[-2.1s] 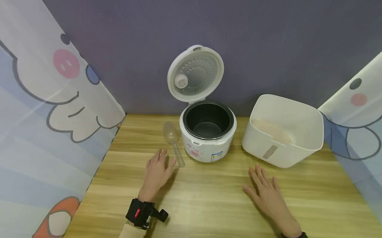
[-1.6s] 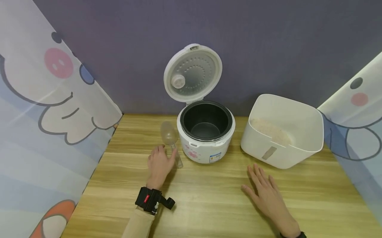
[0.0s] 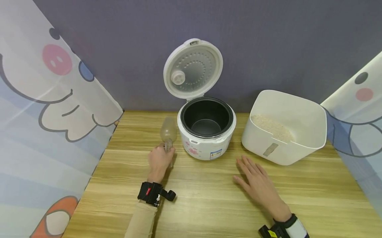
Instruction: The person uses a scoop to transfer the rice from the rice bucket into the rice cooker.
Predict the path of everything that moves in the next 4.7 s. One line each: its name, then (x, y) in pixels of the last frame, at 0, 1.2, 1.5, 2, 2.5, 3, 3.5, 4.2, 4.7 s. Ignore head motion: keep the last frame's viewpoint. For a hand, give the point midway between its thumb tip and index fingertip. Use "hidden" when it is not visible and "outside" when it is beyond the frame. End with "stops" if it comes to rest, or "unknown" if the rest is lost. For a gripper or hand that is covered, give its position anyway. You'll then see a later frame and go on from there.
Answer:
clear plastic scoop: (169, 135) (180, 117) (198, 117) (211, 116) (218, 115) (230, 114) (264, 114) (298, 109) (296, 111)
left hand: (167, 152) (180, 142) (198, 142) (211, 141) (214, 140) (197, 132) (205, 133) (204, 139) (203, 138)
right hand: (238, 171) (219, 159) (212, 153) (213, 138) (216, 140) (233, 138) (268, 135) (318, 123) (320, 117)

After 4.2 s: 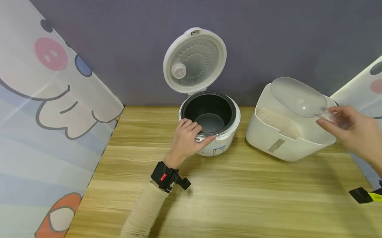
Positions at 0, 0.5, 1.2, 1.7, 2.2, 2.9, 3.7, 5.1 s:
clear plastic scoop: (307, 103) (304, 105) (300, 119) (296, 125) (285, 126) (280, 127) (281, 125) (292, 124)
right hand: (329, 118) (331, 112) (329, 113) (319, 124) (303, 128) (295, 129) (297, 127) (315, 126)

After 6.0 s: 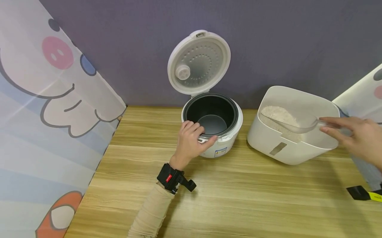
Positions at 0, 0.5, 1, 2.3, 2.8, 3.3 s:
clear plastic scoop: (301, 122) (290, 113) (265, 109) (255, 103) (250, 102) (249, 100)
right hand: (327, 123) (316, 115) (291, 107) (276, 96) (274, 94) (269, 90)

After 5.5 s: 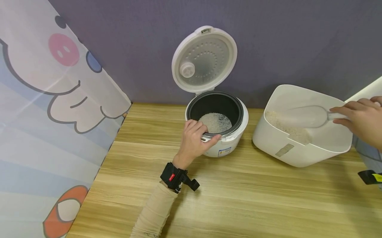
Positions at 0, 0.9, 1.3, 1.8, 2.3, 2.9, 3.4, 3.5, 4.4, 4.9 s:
clear plastic scoop: (312, 116) (312, 127) (309, 130) (303, 132) (300, 133) (293, 133) (291, 132) (291, 131) (295, 130) (298, 129)
right hand: (343, 114) (333, 115) (330, 127) (324, 129) (313, 134) (310, 134) (307, 133) (306, 132) (315, 129) (320, 128)

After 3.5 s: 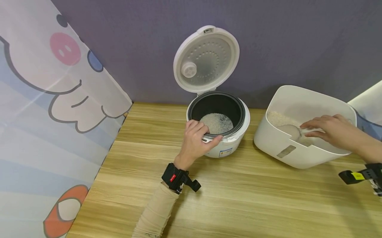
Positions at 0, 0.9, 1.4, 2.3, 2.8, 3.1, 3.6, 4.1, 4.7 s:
clear plastic scoop: (293, 132) (297, 131) (300, 131) (306, 129) (310, 128) (311, 127) (304, 117) (296, 107) (274, 103)
right hand: (309, 133) (318, 130) (323, 130) (329, 129) (339, 128) (339, 125) unknown

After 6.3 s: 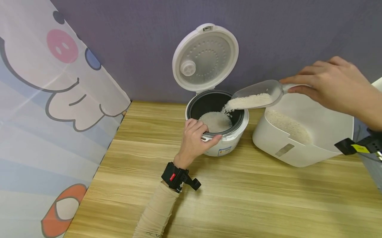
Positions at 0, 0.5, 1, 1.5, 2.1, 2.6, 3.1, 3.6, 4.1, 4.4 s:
clear plastic scoop: (265, 95) (261, 93) (258, 92) (258, 94) (291, 98) (312, 107) (312, 117) (316, 119) (313, 128) (310, 135)
right hand: (292, 85) (286, 84) (283, 82) (284, 86) (323, 96) (348, 107) (345, 113) (342, 114) unknown

